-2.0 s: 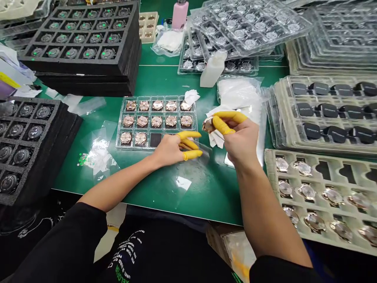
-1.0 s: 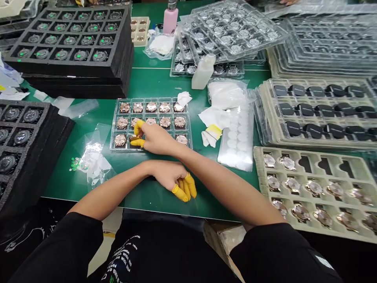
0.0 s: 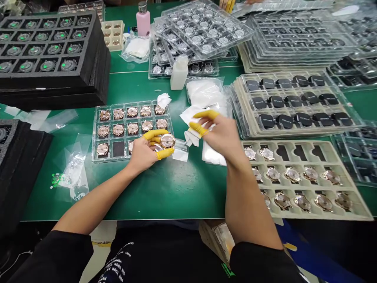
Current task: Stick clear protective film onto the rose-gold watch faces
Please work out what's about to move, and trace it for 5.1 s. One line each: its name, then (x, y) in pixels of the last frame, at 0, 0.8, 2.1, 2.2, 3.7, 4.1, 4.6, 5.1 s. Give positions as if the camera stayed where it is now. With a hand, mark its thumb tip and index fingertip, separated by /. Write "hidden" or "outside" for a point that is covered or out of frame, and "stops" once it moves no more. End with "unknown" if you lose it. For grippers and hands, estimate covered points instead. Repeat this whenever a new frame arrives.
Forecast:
clear plastic film sheet: (181, 145) (180, 147) (176, 155) (176, 154) (180, 151) (180, 148) (178, 157) (177, 156)
right hand: (186, 127)/(190, 122) (199, 124)/(200, 120) (172, 140)/(169, 139) (171, 142)/(169, 140) (179, 141)/(178, 140) (188, 134)/(189, 135) (166, 143)/(169, 142) (164, 139)/(168, 140)

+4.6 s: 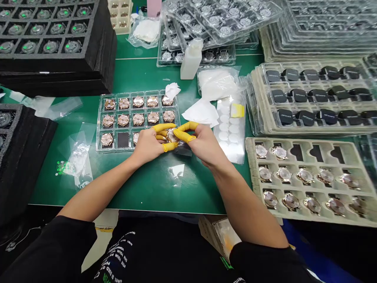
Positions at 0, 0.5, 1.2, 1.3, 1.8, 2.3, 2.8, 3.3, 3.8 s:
clear plastic film sheet: (184, 151) (183, 149) (182, 149) (182, 150) (185, 143) (181, 154) stops
right hand: (173, 135)/(176, 134) (171, 131)/(175, 132) (172, 131)/(174, 133) (171, 131)/(174, 133) (210, 104)/(209, 111) (171, 131)/(177, 134) (170, 134)/(173, 135) (170, 133)/(169, 130) (177, 123)/(176, 134)

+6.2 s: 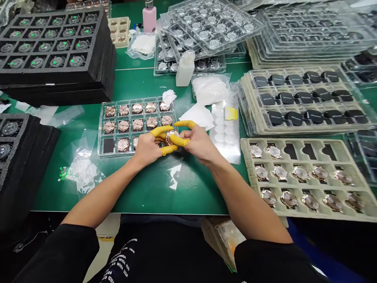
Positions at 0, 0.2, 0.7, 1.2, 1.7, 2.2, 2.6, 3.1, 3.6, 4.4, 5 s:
rose-gold watch case: (171, 138) (171, 137) (171, 135) (171, 136) (170, 135) (170, 138) (171, 138) (171, 137) (177, 146) (177, 147) (175, 142)
clear plastic film sheet: hidden hidden (184, 144) (184, 146) (179, 151) (181, 153) (181, 151) (182, 151) (181, 163) (181, 164) (186, 143)
left hand: (178, 149)/(173, 129) (174, 147)/(171, 130) (175, 146)/(171, 130) (175, 146)/(172, 130) (175, 148)/(173, 130) (176, 149)/(173, 132) (176, 149)/(174, 131) (176, 147)/(172, 130) (176, 153)/(180, 140) (177, 155)/(181, 139) (178, 153)/(176, 135)
right hand: (165, 140)/(173, 128) (170, 136)/(175, 126) (196, 120)/(198, 122) (231, 100)/(237, 101) (175, 138)/(175, 141) (171, 138)/(170, 137) (173, 134)/(174, 133) (175, 128)/(177, 126) (183, 140)/(179, 135) (182, 132)/(182, 134) (193, 117)/(193, 121)

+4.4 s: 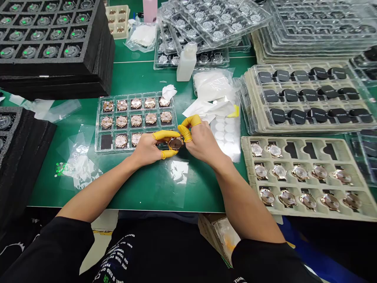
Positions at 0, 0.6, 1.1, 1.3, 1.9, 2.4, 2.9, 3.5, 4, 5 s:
rose-gold watch case: (175, 144) (174, 138) (170, 134) stops
clear plastic film sheet: (180, 161) (185, 141) (178, 149) (178, 150) (177, 150) (177, 150) (177, 149) (183, 136) (179, 152) (178, 148)
left hand: (175, 152)/(179, 136) (176, 150)/(175, 132) (175, 146)/(171, 127) (175, 147)/(171, 127) (175, 145)/(171, 128) (174, 145)/(170, 128) (174, 145)/(170, 128) (174, 145)/(170, 127) (176, 142)/(172, 125) (174, 145)/(171, 127)
right hand: (182, 129)/(181, 131) (192, 113)/(193, 118) (171, 127)/(176, 133) (170, 128)/(174, 133) (170, 128)/(174, 134) (171, 128)/(174, 133) (171, 129)/(174, 133) (202, 111)/(195, 121) (164, 137)/(169, 136) (172, 128)/(171, 131)

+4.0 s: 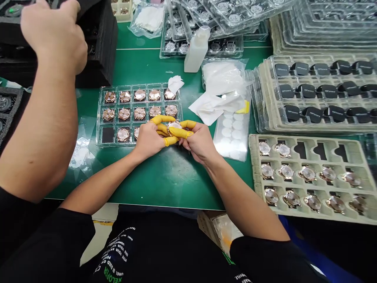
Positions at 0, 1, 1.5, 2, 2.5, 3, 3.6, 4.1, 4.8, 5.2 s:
rose-gold watch case: (174, 128) (174, 128) (100, 135) (107, 136) stops
rose-gold watch case: (171, 111) (171, 111) (171, 111) (171, 111) (171, 111) (184, 116) (173, 130) stops
clear plastic film sheet: (183, 148) (182, 144) (184, 142) (185, 141) (186, 139) (186, 138) (185, 147) (188, 137) (183, 144) (183, 145)
white wiping cloth: (206, 108) (206, 108) (206, 108) (206, 108) (206, 108) (206, 108) (206, 108) (209, 104) (217, 100) (217, 100)
right hand: (169, 132)/(174, 130) (178, 122)/(176, 125) (105, 132)/(102, 131) (155, 101)/(161, 102) (176, 112)/(174, 107) (182, 117)/(186, 110) (168, 125)/(177, 121) (209, 103)/(210, 104) (184, 122)/(184, 123) (178, 126)/(175, 125)

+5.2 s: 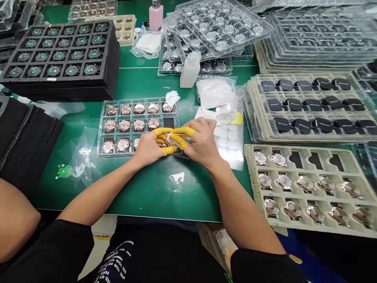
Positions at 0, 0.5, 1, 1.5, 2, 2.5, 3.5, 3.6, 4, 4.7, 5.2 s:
clear plastic film sheet: (181, 155) (180, 154) (182, 154) (183, 153) (187, 147) (185, 149) (184, 157) (184, 157) (183, 154) (186, 152) (182, 163)
right hand: (176, 137)/(173, 137) (173, 138)/(172, 138) (173, 137)/(174, 137) (176, 132)/(177, 131) (187, 139)/(184, 132) (188, 140)/(189, 141) (171, 138)/(173, 138) (171, 138)/(173, 138) (171, 138)/(173, 138) (189, 121)/(192, 117) (169, 142)/(173, 138)

